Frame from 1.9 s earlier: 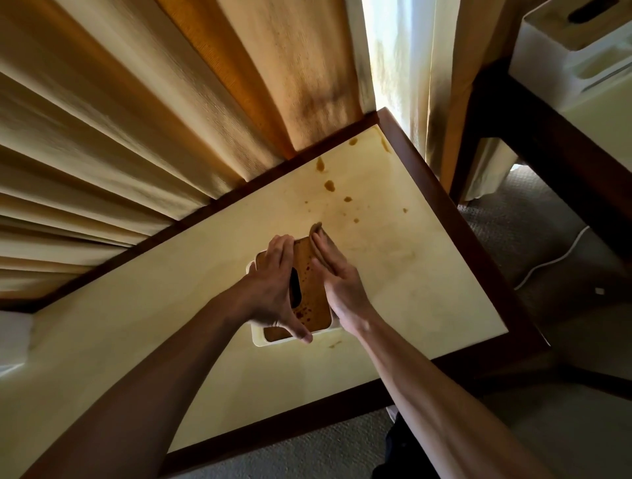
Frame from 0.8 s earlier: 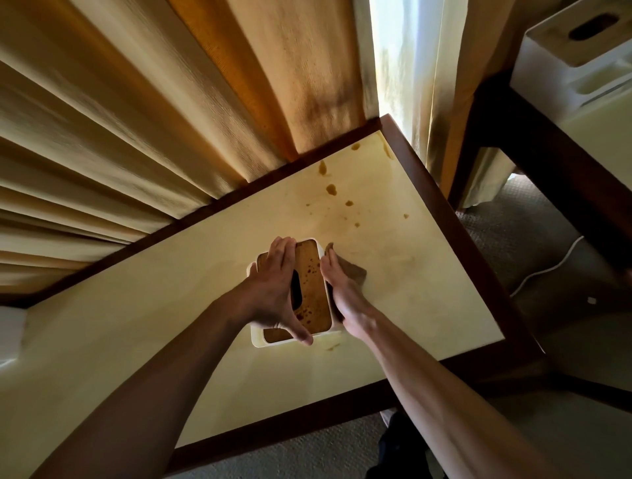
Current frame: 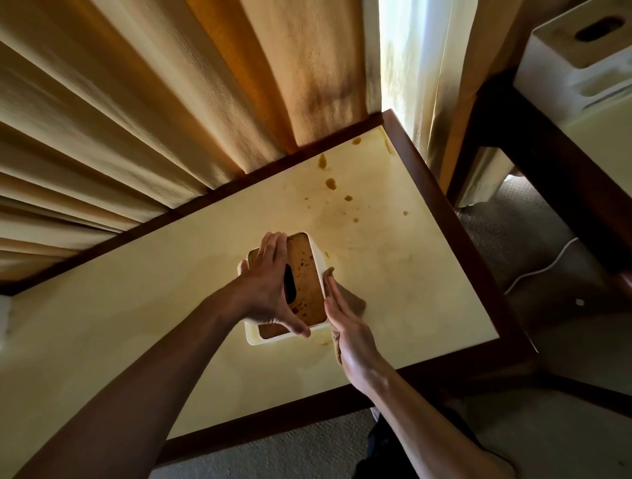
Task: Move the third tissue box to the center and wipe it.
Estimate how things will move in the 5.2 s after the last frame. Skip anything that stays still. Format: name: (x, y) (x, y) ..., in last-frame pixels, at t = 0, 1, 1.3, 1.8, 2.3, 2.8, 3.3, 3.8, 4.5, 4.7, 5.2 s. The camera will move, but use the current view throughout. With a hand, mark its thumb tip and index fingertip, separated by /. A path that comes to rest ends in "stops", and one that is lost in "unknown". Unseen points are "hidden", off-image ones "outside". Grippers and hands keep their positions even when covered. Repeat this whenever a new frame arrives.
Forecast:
brown cleaning cloth: (345, 305) (368, 290) (360, 272) (325, 253) (293, 236) (313, 275) (318, 287) (298, 236) (324, 297) (312, 276) (307, 263)
left hand: (310, 331)/(285, 231) (304, 332)/(289, 230) (312, 318)/(260, 231) (301, 330)/(278, 226) (289, 334)/(264, 238) stops
right hand: (326, 297)/(329, 272) (371, 266)/(361, 253) (356, 260)/(348, 249) (324, 242)/(312, 240) (304, 256)/(279, 242) (322, 304)/(299, 277) (324, 319)/(301, 289) (291, 260)/(282, 236) (325, 332)/(304, 301) (314, 307)/(296, 277) (310, 293)/(296, 269)

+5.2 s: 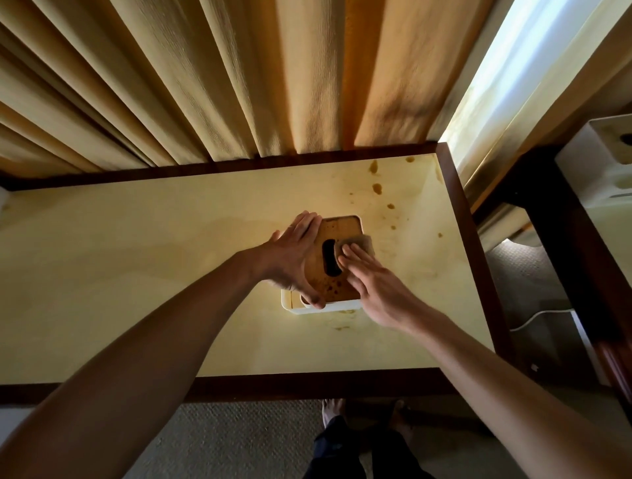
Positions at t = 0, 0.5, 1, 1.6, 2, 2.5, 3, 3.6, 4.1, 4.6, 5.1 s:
brown cleaning cloth: (354, 249) (388, 264) (398, 248) (358, 228) (364, 269) (359, 233) (364, 263) (357, 226) (365, 266) (401, 240) (377, 229)
left hand: (324, 306)/(319, 216) (345, 295)/(290, 219) (376, 264)/(279, 261) (322, 293)/(312, 215) (322, 293)/(313, 215) (321, 293)/(315, 217) (322, 293)/(316, 216) (321, 294)/(316, 217) (322, 293)/(315, 215) (345, 277)/(279, 230) (349, 262)/(291, 219)
right hand: (350, 277)/(341, 251) (398, 249)/(382, 239) (405, 240)/(399, 225) (354, 254)/(345, 226) (358, 300)/(347, 264) (352, 259)/(346, 228) (360, 291)/(347, 259) (354, 246)/(345, 219) (359, 289)/(346, 267) (410, 232)/(395, 222) (382, 223)/(370, 213)

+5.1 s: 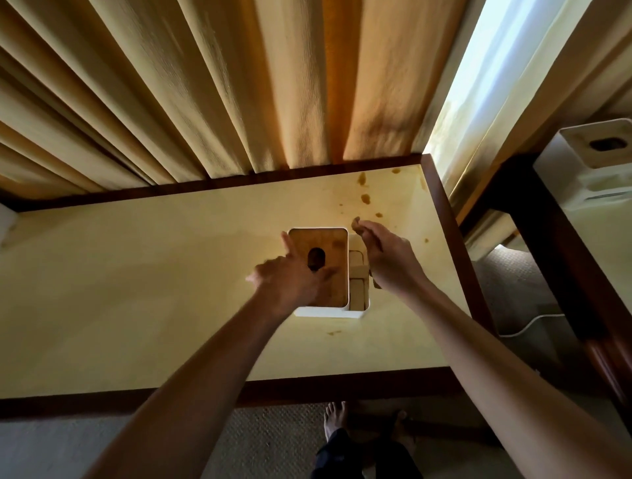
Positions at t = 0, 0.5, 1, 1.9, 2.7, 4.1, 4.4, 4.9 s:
brown cleaning cloth: (361, 235) (351, 236) (354, 296) (353, 283) (354, 276) (399, 306) (434, 275) (426, 301)
left hand: (337, 267)/(283, 228) (299, 310)/(304, 222) (303, 311)/(307, 223) (302, 309)/(306, 223) (303, 309)/(306, 223) (315, 302)/(317, 219) (392, 299)/(368, 260) (369, 313)/(363, 311)
right hand: (365, 229)/(355, 220) (339, 255)/(327, 230) (344, 330)/(323, 292) (342, 317)/(324, 280) (337, 304)/(324, 268) (409, 284)/(397, 257) (440, 279)/(432, 261) (419, 296)/(406, 285)

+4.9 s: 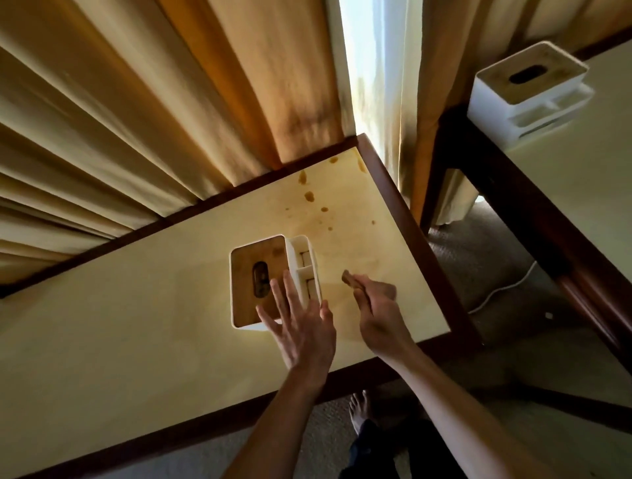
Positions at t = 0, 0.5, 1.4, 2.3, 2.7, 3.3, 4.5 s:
brown cleaning cloth: (368, 287) (348, 261) (315, 297) (297, 274) (310, 302) (281, 249) (304, 272)
left hand: (326, 311)/(320, 311) (297, 290)/(282, 279) (272, 254)/(257, 223) stops
right hand: (359, 285)/(348, 277) (354, 266)/(346, 253) (294, 272)/(290, 274) (285, 292)/(280, 266) (288, 280)/(294, 275) (278, 235)/(276, 223) (285, 244)/(278, 250)

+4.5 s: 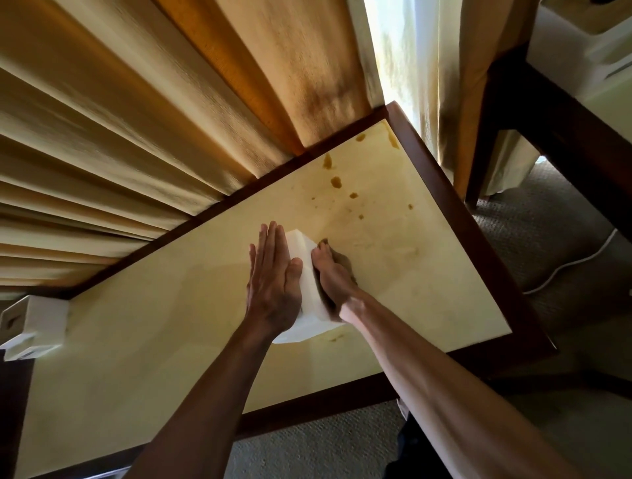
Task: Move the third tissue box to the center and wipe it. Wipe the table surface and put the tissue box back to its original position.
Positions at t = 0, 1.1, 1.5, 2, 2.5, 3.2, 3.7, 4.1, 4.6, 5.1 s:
brown cleaning cloth: (334, 271) (344, 298) (329, 273) (344, 280) (381, 252) (362, 161) (367, 86) (380, 140) (381, 141) (315, 175)
left hand: (293, 258)/(277, 224) (291, 257)/(276, 223) (291, 257)/(276, 223) (300, 252)/(282, 215) (361, 241)/(357, 232) (343, 148)/(340, 147) (334, 97)/(332, 103) (364, 169)/(371, 164) (286, 192)/(273, 176) (280, 201)/(268, 188)
right hand: (311, 242)/(305, 247) (327, 286)/(324, 269) (319, 261)/(317, 246) (350, 269)/(333, 259) (383, 247)/(379, 229) (380, 141)/(375, 134) (396, 82)/(391, 75) (411, 158)/(411, 156) (362, 148)/(374, 126) (298, 185)/(304, 167)

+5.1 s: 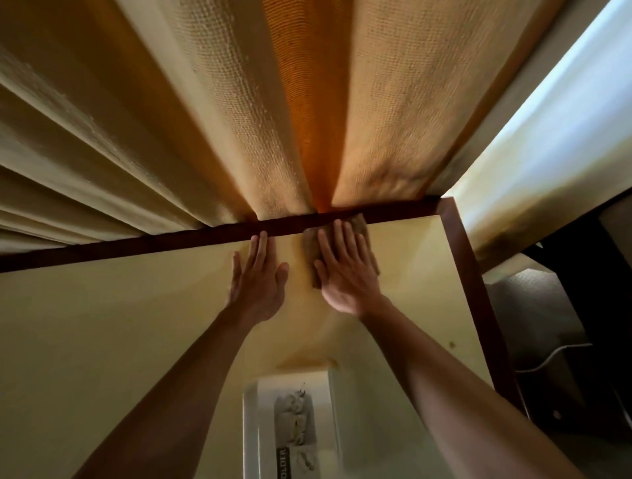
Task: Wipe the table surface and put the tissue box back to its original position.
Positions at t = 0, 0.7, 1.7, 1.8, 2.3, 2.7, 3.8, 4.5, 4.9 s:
brown cleaning cloth: (340, 251) (446, 294) (453, 332) (427, 330) (401, 334) (402, 339) (447, 374) outside outside
left hand: (283, 263)/(269, 237) (283, 262)/(269, 237) (283, 261)/(269, 237) (283, 261)/(268, 237) (285, 260)/(269, 236) (373, 314)/(363, 292) (408, 364)/(399, 350) outside outside
right hand: (318, 259)/(326, 231) (423, 297)/(435, 260) (429, 335)/(444, 301) (406, 335)/(419, 301) (380, 343)/(387, 305) (435, 383)/(429, 357) (482, 376)/(465, 355) outside outside

